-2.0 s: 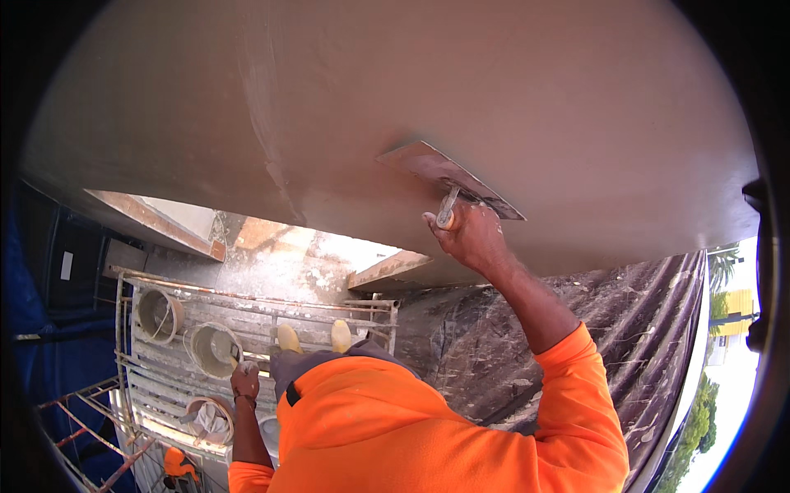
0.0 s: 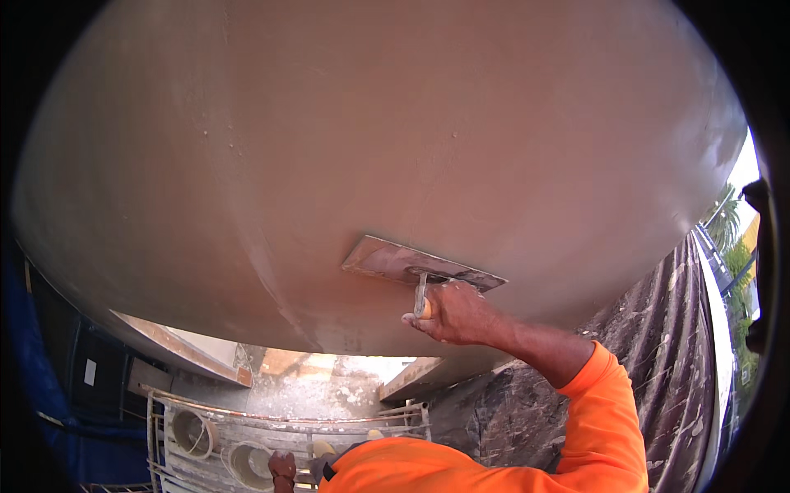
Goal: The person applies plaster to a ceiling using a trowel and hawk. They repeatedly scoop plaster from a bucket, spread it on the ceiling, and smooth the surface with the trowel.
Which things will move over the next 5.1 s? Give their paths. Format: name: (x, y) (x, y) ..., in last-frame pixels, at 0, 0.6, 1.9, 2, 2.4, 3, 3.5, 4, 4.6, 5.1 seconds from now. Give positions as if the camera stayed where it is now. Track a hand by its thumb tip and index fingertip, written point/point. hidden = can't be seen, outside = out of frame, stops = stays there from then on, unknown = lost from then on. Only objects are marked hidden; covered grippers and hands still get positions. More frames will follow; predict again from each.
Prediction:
rectangular steel finishing trowel with wooden handle: (423, 267) (653, 81) (500, 391) (494, 399) (435, 420) (358, 396) (264, 435) outside outside outside
left hand: (290, 451)/(287, 455) (305, 448)/(299, 451) (268, 436)/(260, 436) (277, 429)/(266, 432) (329, 429)/(318, 432) (341, 444)/(343, 436) (274, 452)/(285, 453) outside outside outside
right hand: (409, 320)/(434, 309) (650, 71)/(642, 102) (522, 393)/(504, 376) (516, 403)/(501, 381) (448, 418)/(436, 413) (362, 394)/(352, 407) (273, 426)/(265, 440) (305, 444)/(310, 450) (285, 475)/(286, 467) (285, 461)/(279, 457)

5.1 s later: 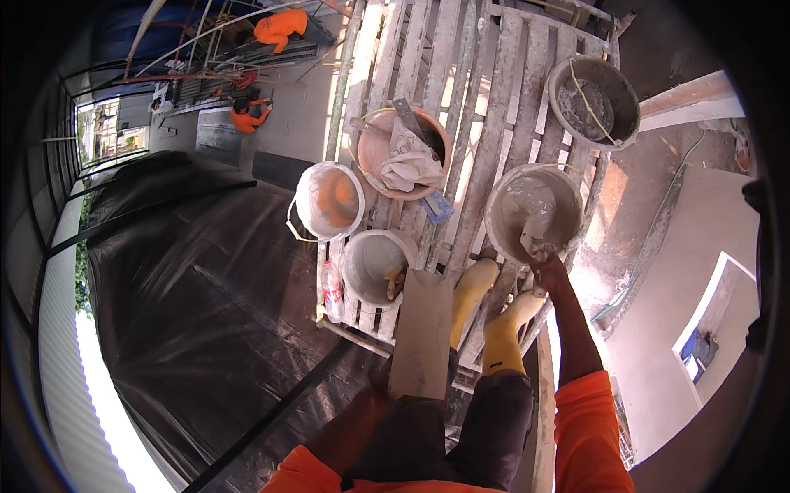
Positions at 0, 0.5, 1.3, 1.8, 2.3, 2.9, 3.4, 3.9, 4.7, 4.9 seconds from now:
rectangular steel finishing trowel with wooden handle: (422, 334) (445, 359) (611, 441) (624, 437) (628, 429) (581, 409) (542, 406) (488, 385) (483, 158) (486, 146)
small plaster scooping trowel: (536, 232) (557, 399) (650, 480) (645, 451) outside (627, 431) (606, 447) (612, 375) (517, 210) (526, 226)
left hand: (396, 348)/(420, 344) (407, 362)/(445, 365) (547, 459)/(576, 460) (568, 456)/(592, 455) (608, 439)/(614, 443) (562, 410)/(568, 416) (515, 411)/(535, 411) (459, 382)/(485, 385) (476, 180)/(481, 168) (493, 173)/(498, 165)
right hand: (531, 268)/(536, 252) (541, 475)/(564, 438) (609, 490)/(639, 489) (602, 478)/(620, 476) outside (582, 449)/(591, 447) (562, 479)/(585, 462) (564, 431)/(586, 409) (523, 238)/(524, 231) (537, 254)/(538, 243)

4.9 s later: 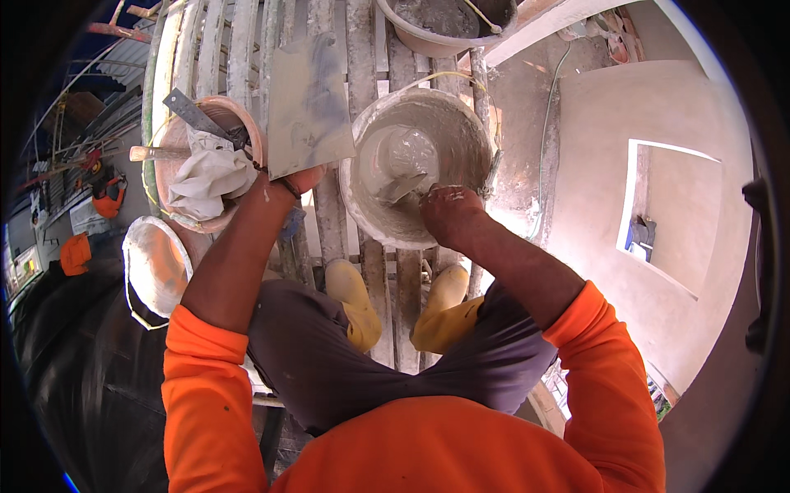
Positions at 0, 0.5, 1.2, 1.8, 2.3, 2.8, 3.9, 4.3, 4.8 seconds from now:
rectangular steel finishing trowel with wooden handle: (309, 106) (348, 103) (370, 102) (300, 98) (351, 112) (341, 155) outside outside (571, 482)
small plaster scooping trowel: (405, 189) (432, 182) (422, 197) (455, 145) (426, 113) (411, 204) hidden hidden hidden
left hand: (329, 137)/(336, 125) (322, 109)/(362, 99) (351, 118)/(381, 112) (285, 112)/(313, 95) (336, 128)/(366, 120) (305, 160)/(338, 158) unknown
right hand: (436, 220)/(430, 205) (468, 214)/(463, 195) (429, 227)/(440, 229) (465, 234)/(461, 214) (415, 222)/(437, 187) (394, 219)/(392, 208) outside outside (569, 484)/(568, 475)

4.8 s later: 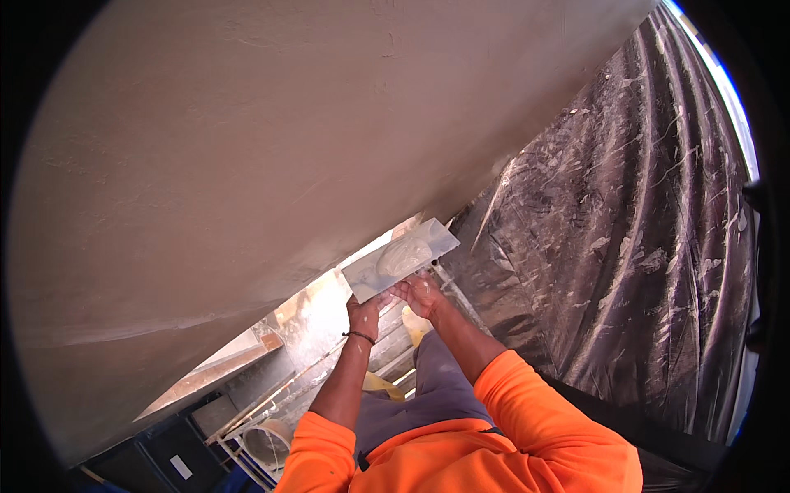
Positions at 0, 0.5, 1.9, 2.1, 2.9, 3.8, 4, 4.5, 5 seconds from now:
rectangular steel finishing trowel with wooden handle: (400, 260) (395, 233) hidden (505, 181) (402, 234) hidden hidden hidden (277, 237)
left hand: (378, 289)/(375, 280) (373, 262)/(374, 259) unknown
right hand: (400, 270)/(398, 263) (395, 242)/(399, 238) unknown

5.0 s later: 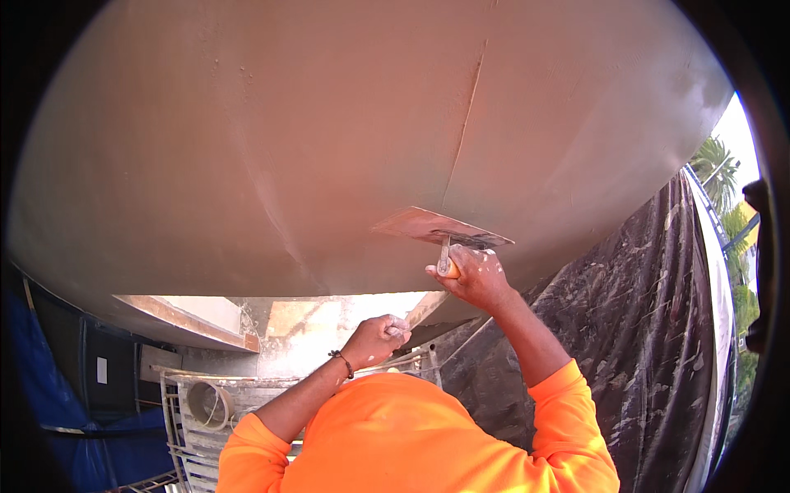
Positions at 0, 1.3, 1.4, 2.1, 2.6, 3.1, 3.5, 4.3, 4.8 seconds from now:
rectangular steel finishing trowel with wooden handle: (442, 230) (415, 272) (418, 267) (512, 16) hidden hidden (579, 161) (442, 290) (453, 298)
left hand: (408, 337)/(406, 330) (413, 304)/(406, 289) (416, 300)/(408, 284) (538, 103)/(512, 54) (550, 128)/(519, 43) (435, 169)/(403, 115) (350, 258)/(338, 234) (434, 315)/(422, 297) (432, 335)/(422, 317)
right hand: (432, 269)/(453, 255) (414, 299)/(418, 285) (417, 295)/(422, 281) (511, 91)/(520, 82) unknown

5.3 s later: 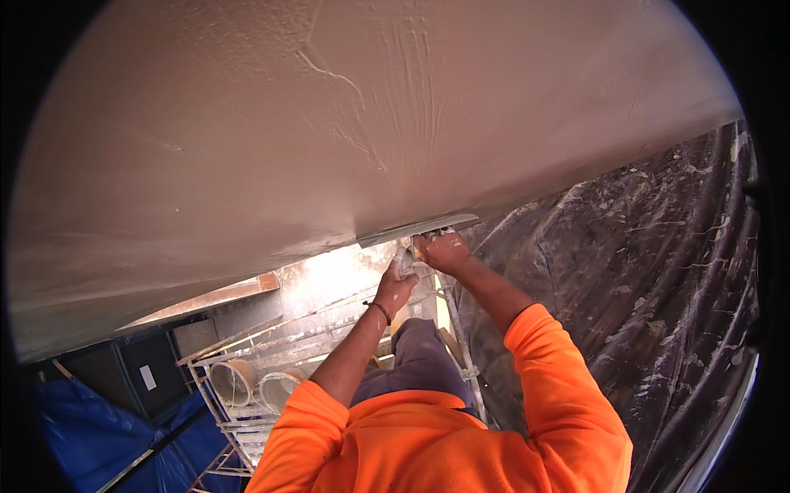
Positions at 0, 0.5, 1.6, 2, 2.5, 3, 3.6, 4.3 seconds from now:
rectangular steel finishing trowel with wooden handle: (418, 230) (430, 183) hidden hidden (632, 274) (594, 329) (488, 257) (533, 207)
left hand: (417, 275)/(401, 249) (432, 307)/(407, 240) (326, 297)/(296, 264) (326, 313)/(307, 295) (314, 342)/(313, 332) (291, 392)/(290, 392) (308, 368)/(303, 362) (364, 358)/(359, 354)
right hand: (424, 249)/(421, 237) (439, 247)/(441, 209) unknown

